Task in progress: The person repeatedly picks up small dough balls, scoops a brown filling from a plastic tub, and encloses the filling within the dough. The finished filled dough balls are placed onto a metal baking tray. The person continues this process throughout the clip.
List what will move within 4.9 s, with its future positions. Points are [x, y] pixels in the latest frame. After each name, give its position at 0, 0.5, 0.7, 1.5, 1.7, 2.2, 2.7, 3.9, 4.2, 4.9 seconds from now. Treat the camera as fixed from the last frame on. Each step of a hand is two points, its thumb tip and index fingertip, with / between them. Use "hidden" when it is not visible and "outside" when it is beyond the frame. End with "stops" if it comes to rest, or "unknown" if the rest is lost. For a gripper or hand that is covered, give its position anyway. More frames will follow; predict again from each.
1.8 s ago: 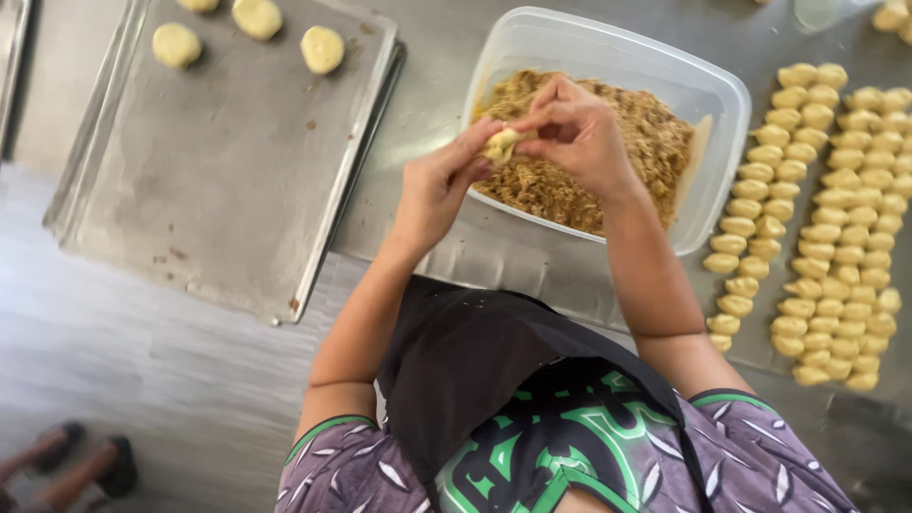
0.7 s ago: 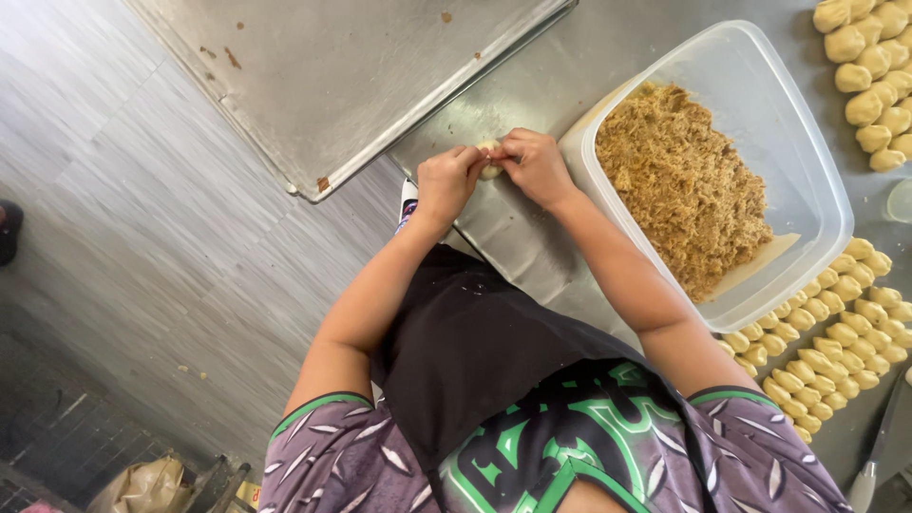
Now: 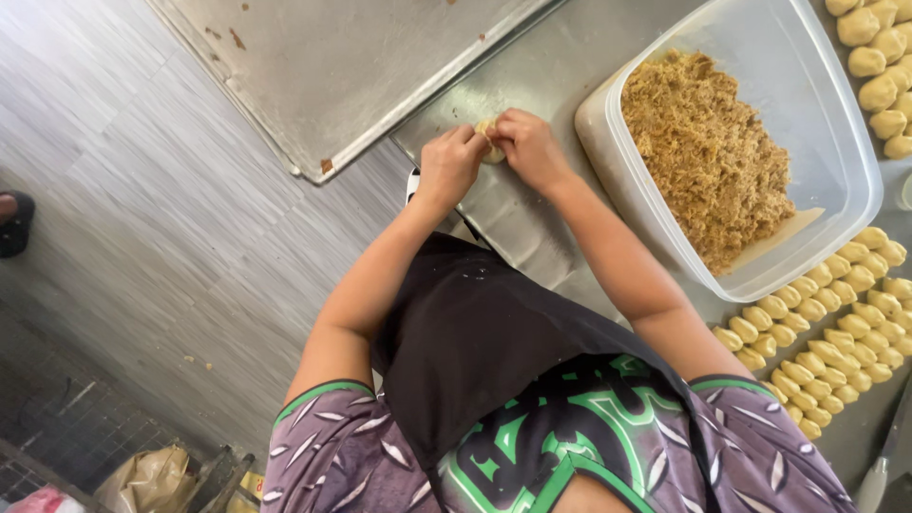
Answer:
yellow dough ball: [490, 141] [481, 133] [489, 14] outside stops
yellow dough ball: [727, 339] [727, 339] [727, 339] [727, 339] [727, 339] [710, 350] [723, 345] [767, 134] [764, 131] [763, 114]
left hand: [488, 148]/[482, 148] [468, 147]/[471, 129] [436, 68]/[440, 51] outside [648, 165]/[686, 118] [679, 367]/[721, 353] [722, 358]/[730, 347] [793, 122]/[769, 136] [777, 133]/[769, 121] [768, 119]/[773, 107]
right hand: [495, 138]/[493, 131] [490, 141]/[473, 115] [491, 16]/outside outside [677, 190]/[692, 184] [705, 343]/[736, 360] [726, 377]/[747, 367] [778, 161]/[768, 182] [748, 135]/[759, 176] [758, 165]/[774, 155]

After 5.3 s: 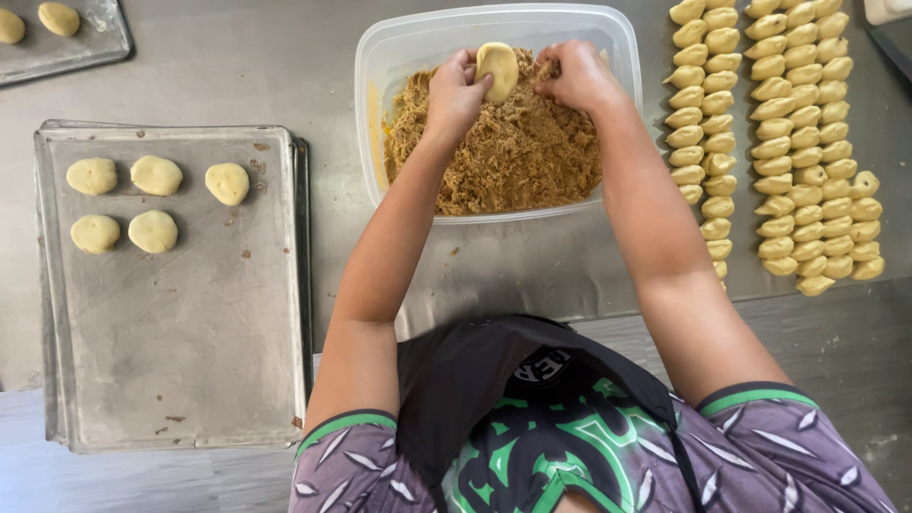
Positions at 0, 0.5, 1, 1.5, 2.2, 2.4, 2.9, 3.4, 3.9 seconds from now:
yellow dough ball: [496, 71] [509, 86] [519, 83] [529, 82] [533, 94] [538, 86] [527, 80] [528, 111] [427, 255]
left hand: [492, 74]/[494, 57] [504, 90]/[507, 72] [521, 74]/[521, 60] [524, 78]/[528, 53] [519, 91]/[528, 71] [516, 100]/[534, 59] [522, 92]/[525, 55] [521, 110]/[532, 93] [422, 250]/[416, 225]
right hand: [540, 91]/[543, 61] [537, 89]/[533, 56] [541, 89]/[541, 64] [554, 95]/[540, 71] [541, 93]/[553, 75] [579, 70]/[557, 71] [564, 67]/[551, 81] [530, 106]/[541, 93] [447, 261]/[420, 223]

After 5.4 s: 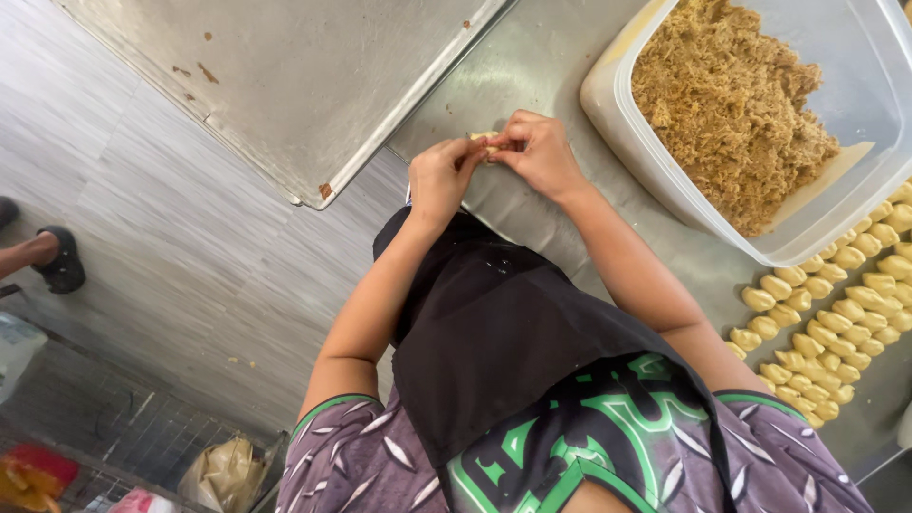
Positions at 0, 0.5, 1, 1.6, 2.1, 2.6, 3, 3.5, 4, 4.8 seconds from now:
yellow dough ball: [486, 145] [482, 152] [475, 158] outside outside stops
yellow dough ball: [758, 298] [758, 298] [758, 298] [758, 298] [758, 298] [758, 298] [760, 299] [819, 341] [775, 268] [820, 133]
left hand: [483, 153]/[477, 145] [470, 158]/[467, 145] [454, 166]/[457, 147] [398, 35]/[394, 3] outside [724, 290]/[784, 287] [719, 317]/[747, 305] [793, 349]/[818, 324] [763, 260]/[768, 246] [812, 140]/[815, 120]
right hand: [494, 159]/[491, 142] [497, 161]/[498, 144] [489, 190]/[482, 152] outside outside [751, 290]/[766, 290] [754, 289]/[771, 306] [805, 344]/[856, 353] [796, 273]/[793, 268] [768, 153]/[800, 134]

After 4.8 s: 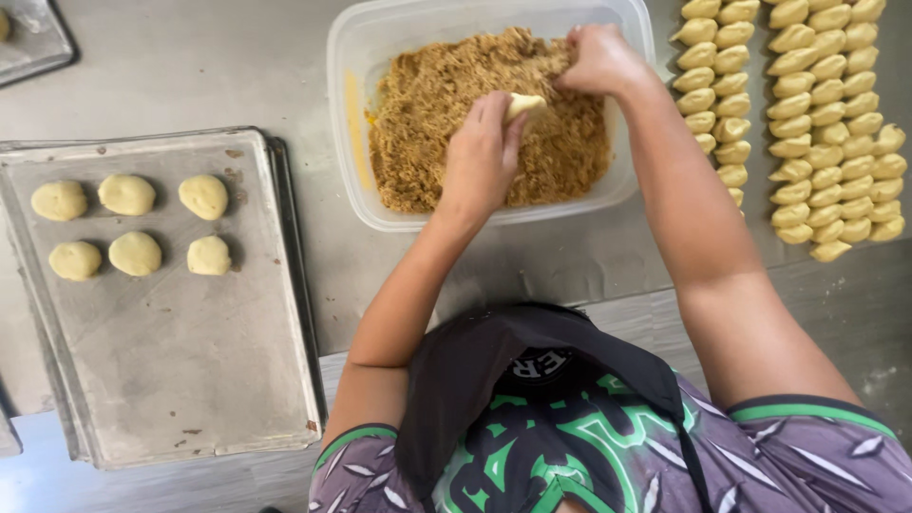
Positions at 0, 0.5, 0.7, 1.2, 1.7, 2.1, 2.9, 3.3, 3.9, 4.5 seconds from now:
yellow dough ball: [522, 105] [510, 127] [514, 131] [494, 126] [511, 133] [507, 120] [507, 132] [492, 120] [507, 121] [506, 132]
left hand: [521, 117]/[507, 104] [512, 132]/[492, 115] [511, 138]/[496, 97] [499, 120]/[483, 104] [514, 127]/[503, 107] [495, 110]/[505, 89] [503, 122]/[511, 104] [490, 111]/[492, 95] [524, 127]/[506, 97] [519, 131]/[513, 103]
right hand: [558, 82]/[567, 41] [581, 116]/[565, 78] [580, 105]/[566, 68] [540, 144]/[531, 112] [536, 146]/[535, 112] [528, 137]/[522, 114] [526, 133]/[519, 109] [540, 153]/[532, 112] [545, 146]/[542, 128] [527, 137]/[529, 125]

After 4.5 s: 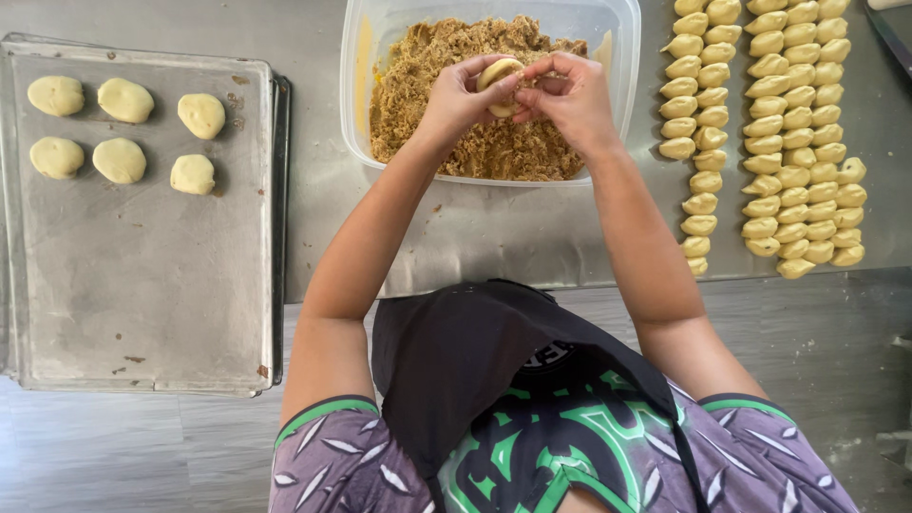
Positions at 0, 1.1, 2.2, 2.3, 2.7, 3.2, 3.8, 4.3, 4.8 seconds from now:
yellow dough ball: [502, 86] [519, 95] [374, 209] [360, 221] [356, 239] [358, 230] [358, 225] [345, 234] [202, 228]
left hand: [514, 83]/[512, 63] [508, 97]/[529, 82] [368, 223]/[353, 209] [356, 229]/[342, 230] [354, 245]/[344, 238] [355, 242]/[352, 239] [353, 236]/[350, 239] [356, 258]/[334, 242] [186, 243]/[159, 237]
right hand: [520, 91]/[523, 79] [525, 98]/[537, 89] [375, 226]/[362, 208] [359, 232]/[351, 227] [367, 251]/[330, 245] [358, 237]/[348, 236] [358, 227]/[353, 222] [366, 255]/[334, 233] [184, 221]/[179, 212]

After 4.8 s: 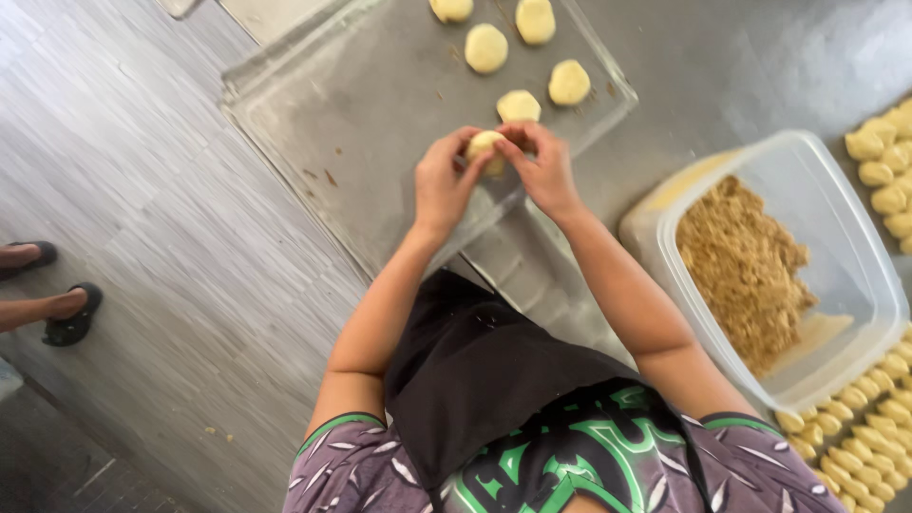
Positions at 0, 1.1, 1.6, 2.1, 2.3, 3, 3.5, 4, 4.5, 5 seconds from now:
yellow dough ball: [486, 148] [407, 30] stops
yellow dough ball: [789, 419] hidden [781, 437] [753, 412] [777, 431] [740, 265] [727, 256] [746, 251] [743, 254] [737, 265]
left hand: [486, 154]/[475, 131] [678, 245]/[692, 223] [784, 494]/[820, 496] [793, 438]/[811, 426] [828, 468]/[843, 455] [794, 276]/[780, 277] [762, 265]/[767, 251] [746, 246]/[761, 241] [776, 253]/[781, 246] [777, 277]/[773, 255]
right hand: [501, 140]/[500, 129] [652, 237]/[661, 231] [786, 452]/[824, 455] [795, 435]/[795, 426] [820, 471]/[823, 457] [782, 321]/[829, 291] [777, 301]/[782, 290] [780, 269]/[805, 253] [840, 286]/[857, 248] [786, 294]/[784, 268]

